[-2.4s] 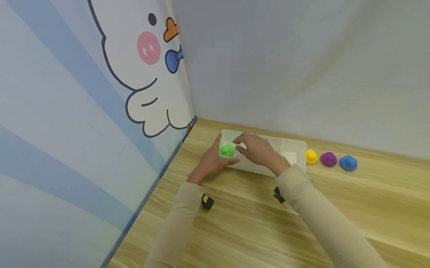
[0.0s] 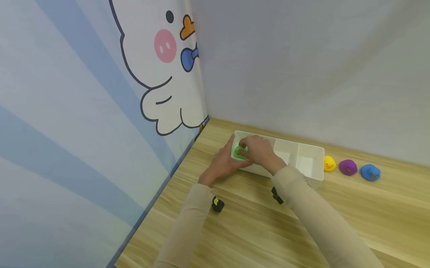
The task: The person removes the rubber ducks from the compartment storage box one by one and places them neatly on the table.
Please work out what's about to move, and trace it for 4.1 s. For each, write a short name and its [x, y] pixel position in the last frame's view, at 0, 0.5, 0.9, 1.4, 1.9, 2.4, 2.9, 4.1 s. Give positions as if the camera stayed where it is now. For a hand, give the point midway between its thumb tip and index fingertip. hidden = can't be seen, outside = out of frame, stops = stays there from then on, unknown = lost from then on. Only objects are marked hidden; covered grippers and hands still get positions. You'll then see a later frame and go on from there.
green rubber duck: [241, 152] [241, 147] [246, 145] [262, 145] [276, 148] [288, 149] [308, 154] [346, 164]
right hand: [235, 150] [235, 145] [241, 143] [256, 143] [271, 145] [283, 146] [302, 150] [338, 159]

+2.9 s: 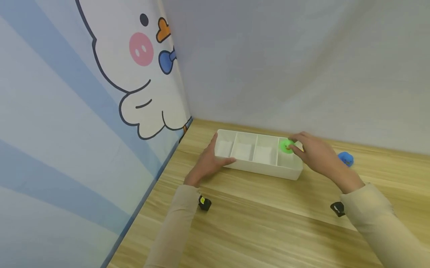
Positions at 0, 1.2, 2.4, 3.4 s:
green rubber duck: [287, 146] [321, 153] [355, 155] [364, 164]
right hand: [282, 143] [314, 149] [346, 151] [355, 159]

